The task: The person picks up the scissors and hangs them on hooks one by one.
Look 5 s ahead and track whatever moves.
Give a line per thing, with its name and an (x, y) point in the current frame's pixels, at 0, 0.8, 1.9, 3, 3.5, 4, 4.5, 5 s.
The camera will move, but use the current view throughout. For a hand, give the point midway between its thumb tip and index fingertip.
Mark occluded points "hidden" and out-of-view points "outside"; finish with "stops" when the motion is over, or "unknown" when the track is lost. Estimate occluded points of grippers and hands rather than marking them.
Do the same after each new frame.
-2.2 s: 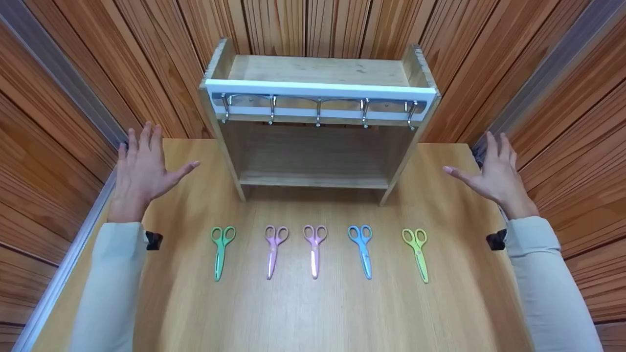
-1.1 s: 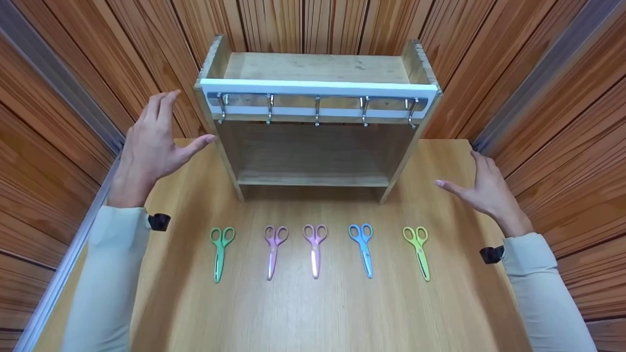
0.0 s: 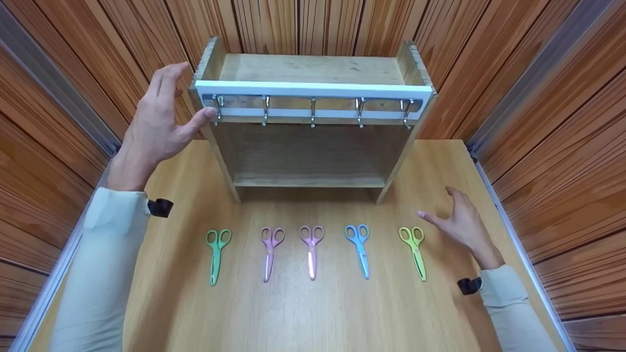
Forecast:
yellow-green scissors: (415, 249) (415, 249) (413, 244) (416, 233) (404, 218) (398, 211) (401, 197) (401, 186)
left hand: (206, 88) (212, 79) (226, 78) stops
right hand: (438, 201) (426, 234) (424, 240) (423, 241) (407, 226) (399, 215) (399, 201) (398, 191)

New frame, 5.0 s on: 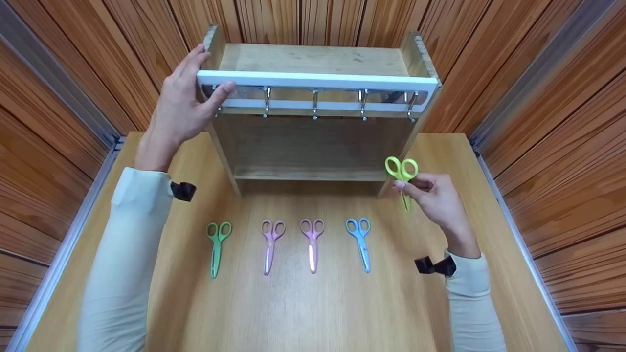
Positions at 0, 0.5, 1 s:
yellow-green scissors: (403, 180) (404, 165) (409, 152)
right hand: (400, 185) (400, 168) (405, 153)

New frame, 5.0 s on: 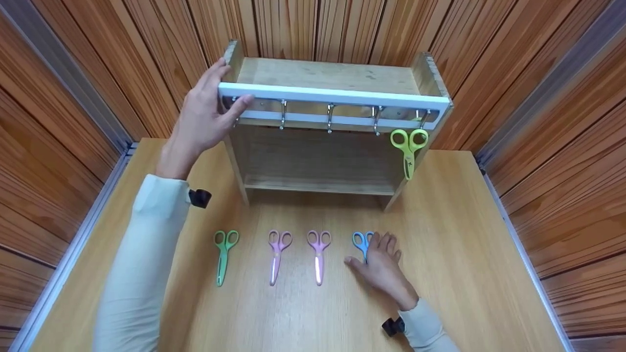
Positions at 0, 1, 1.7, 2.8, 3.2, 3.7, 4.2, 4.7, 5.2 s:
blue scissors: (365, 251) (367, 248) (373, 229) (376, 196) (373, 186) (371, 169) (369, 159) stops
right hand: (368, 247) (378, 243) (373, 236) (371, 197) (369, 188) (367, 170) (365, 160) stops

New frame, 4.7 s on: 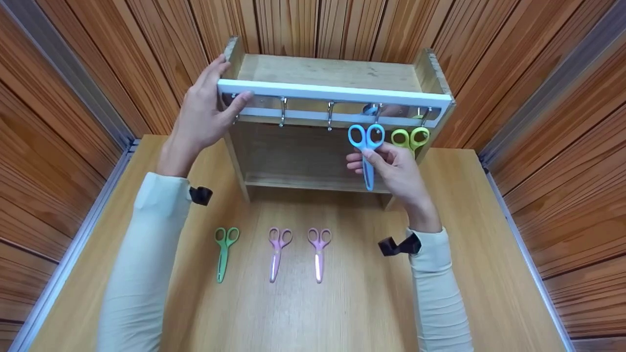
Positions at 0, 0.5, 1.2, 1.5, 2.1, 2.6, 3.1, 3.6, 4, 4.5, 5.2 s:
right hand: (363, 153) (364, 153) (377, 164) (391, 170) (428, 155) (450, 114) (436, 81) (431, 78) (431, 78) unknown

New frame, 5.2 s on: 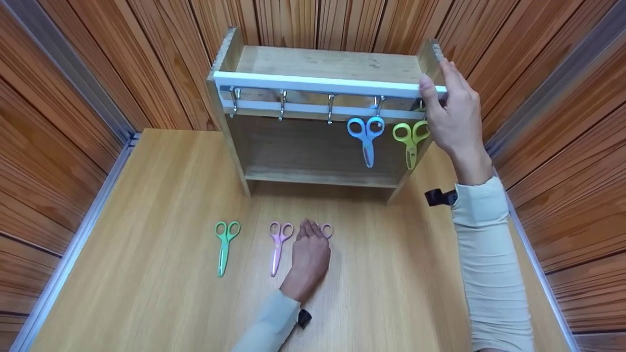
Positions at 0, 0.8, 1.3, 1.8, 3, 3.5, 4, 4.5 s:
pink scissors: (322, 242) (321, 241) (323, 236) (330, 225) (325, 181) (320, 155) (316, 144) (317, 144)
left hand: (320, 230) (320, 234) (323, 236) (338, 225) (334, 182) (331, 155) (325, 136) (324, 135)

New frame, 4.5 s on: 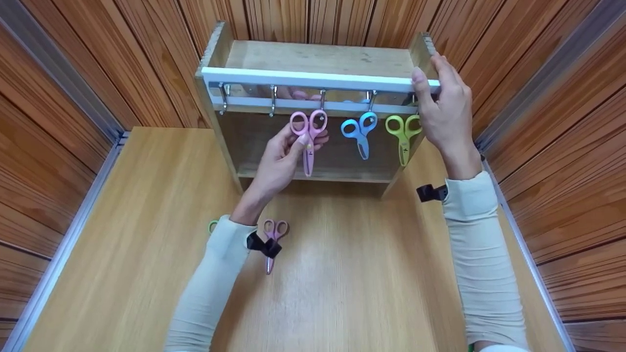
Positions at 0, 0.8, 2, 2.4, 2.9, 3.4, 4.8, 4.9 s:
lilac-pink scissors: (273, 242) (273, 242) (273, 242) (273, 242) (273, 242) (273, 242) (265, 232) (263, 233)
left hand: (317, 130) (316, 137) (289, 201) (284, 219) (278, 233) (277, 232) (263, 227) (264, 229)

